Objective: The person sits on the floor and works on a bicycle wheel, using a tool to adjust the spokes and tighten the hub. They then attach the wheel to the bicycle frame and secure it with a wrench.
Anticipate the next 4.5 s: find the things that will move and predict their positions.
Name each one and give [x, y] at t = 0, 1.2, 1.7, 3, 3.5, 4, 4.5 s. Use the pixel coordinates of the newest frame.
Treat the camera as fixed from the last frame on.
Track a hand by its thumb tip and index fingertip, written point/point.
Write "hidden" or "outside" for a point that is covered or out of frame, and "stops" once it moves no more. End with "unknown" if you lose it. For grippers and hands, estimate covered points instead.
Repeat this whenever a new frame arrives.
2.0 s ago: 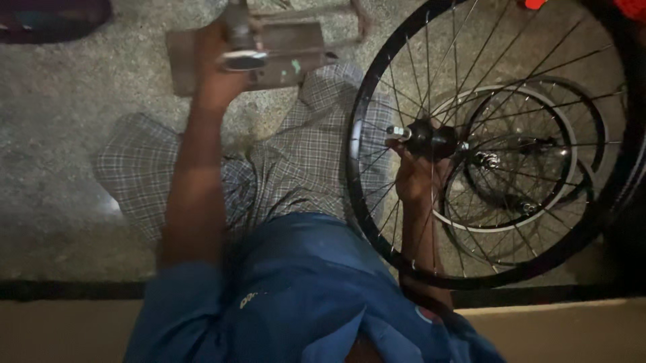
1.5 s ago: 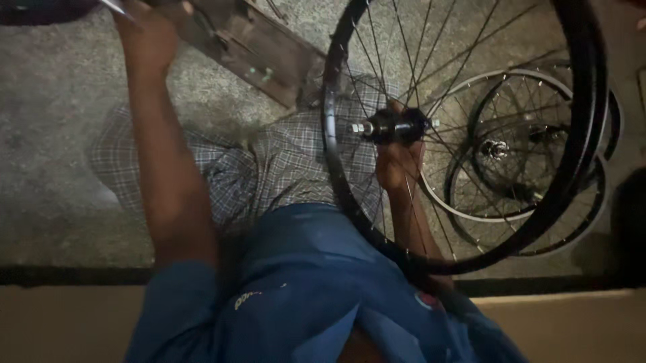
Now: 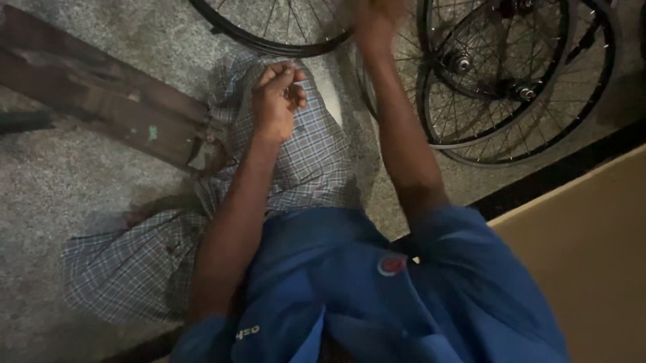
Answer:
metal wheel truing stand: [96, 93] [78, 202] [61, 211] outside stops
black spoked bicycle wheel: [457, 63] [501, 94] [210, 172] outside outside outside outside
left hand: [286, 67]/[290, 66] [189, 153]/[178, 141] [203, 166]/[197, 161] [125, 171]/[127, 167] outside outside outside
right hand: [379, 3]/outside [483, 98]/[531, 80] [312, 187]/[278, 169] [0, 98]/outside outside [28, 105]/[0, 97] outside

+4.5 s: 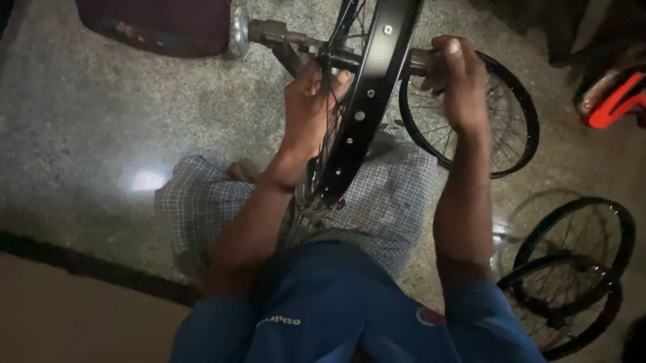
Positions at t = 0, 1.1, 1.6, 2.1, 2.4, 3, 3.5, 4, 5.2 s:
black spoked bicycle wheel: [361, 61] [357, 49] [355, 48] [357, 44] [355, 52] [361, 49] [370, 44] [357, 45] [361, 47]
left hand: [347, 73]/[346, 65] [353, 69]/[349, 61] [349, 65]/[348, 54] [354, 64]/[351, 56] [353, 67]/[350, 56] [235, 12]/[249, 10] [209, 13]/[239, 44] [202, 17]/[233, 32] outside
right hand: [450, 52]/[438, 50] [486, 54]/[472, 60] [486, 66]/[484, 71] [377, 104]/[382, 79] [349, 87]/[354, 64] [367, 81]/[367, 65] [382, 110]/[382, 70] [378, 73]/[358, 79] [359, 73]/[349, 75]

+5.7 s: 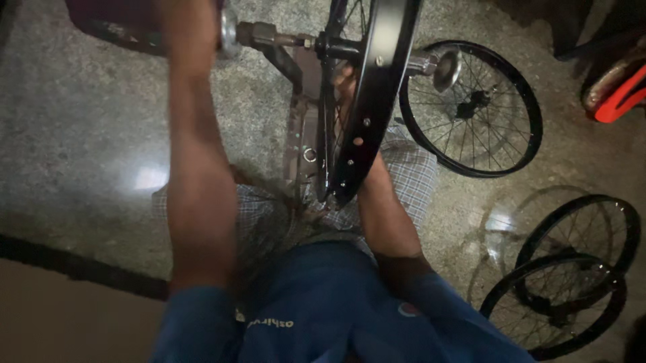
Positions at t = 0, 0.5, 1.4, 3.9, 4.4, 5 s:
black spoked bicycle wheel: [353, 50] [354, 51] [354, 51] [356, 75] [339, 70] [337, 71]
ring-shaped metal spoke wrench: [310, 154] [310, 154] [310, 154] [310, 154] [338, 144] [373, 132]
right hand: [347, 78]/[340, 80] [361, 83]/[360, 84] [413, 61]/[425, 52] [322, 162]/[319, 149] [309, 174]/[299, 157] [372, 133]/[373, 126]

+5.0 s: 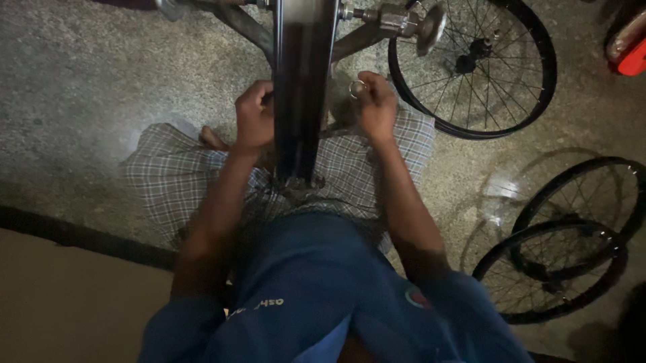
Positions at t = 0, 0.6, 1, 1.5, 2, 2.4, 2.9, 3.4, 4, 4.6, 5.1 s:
black spoked bicycle wheel: [305, 15] [316, 18] [330, 22] [322, 25] [331, 28] [329, 29] [321, 31] [324, 33] stops
ring-shaped metal spoke wrench: [357, 90] [342, 93] hidden hidden hidden hidden hidden hidden hidden hidden hidden
left hand: [283, 92]/[281, 87] [289, 134]/[289, 113] [300, 142]/[295, 117] [298, 139]/[295, 124] [297, 143]/[290, 119] [292, 143]/[290, 120] [289, 132]/[286, 114] [257, 153]/[283, 126] [291, 141]/[287, 116] [300, 144]/[285, 117] [309, 161]/[305, 155]
right hand: [356, 91]/[358, 83] [351, 96]/[341, 70] [349, 95]/[347, 73] [344, 90]/[341, 81] [348, 82]/[339, 69] [356, 84]/[338, 73] [352, 85]/[337, 81] [336, 76]/[364, 73] [366, 81]/[359, 84] [359, 68]/[354, 72] [358, 71]/[358, 76]

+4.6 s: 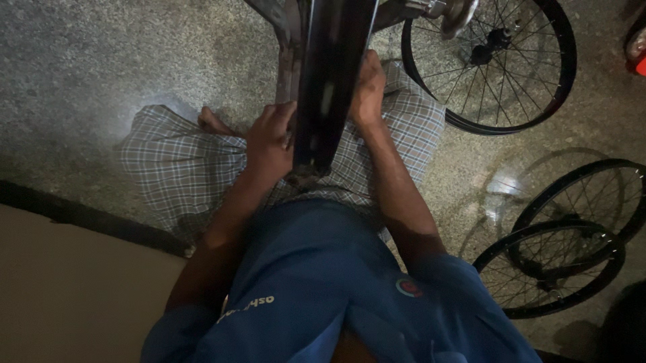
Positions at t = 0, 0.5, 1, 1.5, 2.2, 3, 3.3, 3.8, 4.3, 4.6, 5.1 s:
black spoked bicycle wheel: [339, 10] [341, 13] [323, 21] [296, 33] [297, 43] [287, 48] [286, 48] [295, 48] [302, 48] [309, 37] [313, 21]
ring-shaped metal spoke wrench: hidden hidden [356, 67] [322, 85] [322, 101] [319, 100] [315, 104] hidden hidden hidden hidden
left hand: [306, 129]/[292, 100] [315, 148]/[312, 141] [281, 124]/[290, 114] [302, 88]/[307, 79] [305, 106]/[305, 101] [301, 116]/[303, 105] [305, 117]/[310, 102] [311, 107]/[310, 85] [303, 126]/[313, 107] [331, 112]/[326, 106] [310, 130]/[309, 119]
right hand: [371, 51]/[366, 56] [369, 55]/[369, 60] [354, 69]/[356, 56] [325, 85]/[326, 71] [318, 106]/[309, 105] [320, 109]/[312, 98] [313, 110]/[312, 102] [323, 134]/[321, 117] [316, 135]/[318, 136] [320, 139]/[322, 141] [318, 154]/[318, 143]

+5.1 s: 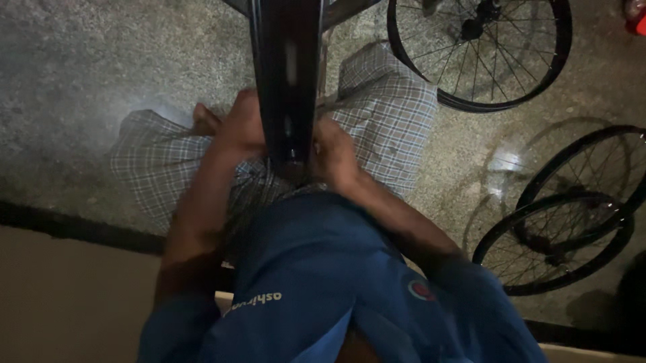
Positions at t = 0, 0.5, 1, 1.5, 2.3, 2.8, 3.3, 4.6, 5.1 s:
black spoked bicycle wheel: [287, 10] [276, 17] [273, 22] [268, 27] [273, 33] [276, 38] [304, 20] [301, 25] [278, 28]
ring-shaped metal spoke wrench: hidden hidden [331, 62] [299, 83] [303, 112] hidden hidden hidden hidden
left hand: [295, 123]/[294, 112] [293, 87]/[293, 80] [255, 65]/[281, 51] [289, 92]/[286, 66] [297, 121]/[306, 100] [315, 102]/[305, 95] [298, 128]/[301, 107] [297, 109]/[294, 85] [292, 80]/[293, 71]
right hand: [308, 147]/[308, 136] [308, 108]/[307, 90] [337, 70]/[335, 47] [306, 88]/[301, 77] [306, 136]/[307, 122] [308, 128]/[306, 123] [312, 143]/[305, 136] [313, 126]/[306, 117] [315, 97]/[314, 96]

